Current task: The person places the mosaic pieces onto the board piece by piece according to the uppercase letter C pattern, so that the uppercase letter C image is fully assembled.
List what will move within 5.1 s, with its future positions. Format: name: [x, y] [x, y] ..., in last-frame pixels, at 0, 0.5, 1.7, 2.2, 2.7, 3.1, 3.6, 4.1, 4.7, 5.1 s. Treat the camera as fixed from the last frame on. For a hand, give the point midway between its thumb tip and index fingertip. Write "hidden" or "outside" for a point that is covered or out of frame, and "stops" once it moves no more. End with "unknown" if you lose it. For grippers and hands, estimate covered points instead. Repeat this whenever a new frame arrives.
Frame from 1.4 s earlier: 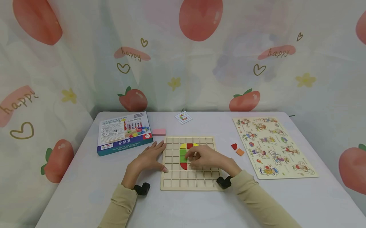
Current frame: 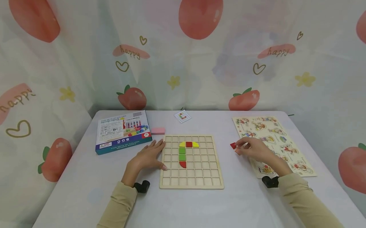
orange square mosaic piece: [238, 152] [239, 151] [229, 153] [218, 152] [207, 154] [200, 155] [192, 159] stops
right hand: [242, 148] [245, 150] [235, 150] [226, 150] [215, 153] [207, 156] [200, 159] [196, 159] [197, 161] [202, 159]

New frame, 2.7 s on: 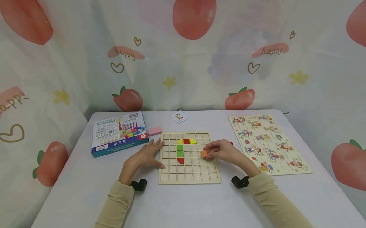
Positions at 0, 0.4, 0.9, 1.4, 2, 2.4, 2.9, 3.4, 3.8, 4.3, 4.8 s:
orange square mosaic piece: [204, 154] [197, 155] [189, 159] stops
right hand: [212, 153] [204, 155] [197, 159] [194, 159] [195, 161] [199, 159] [216, 148] [231, 144] [236, 143] [236, 146] [234, 147]

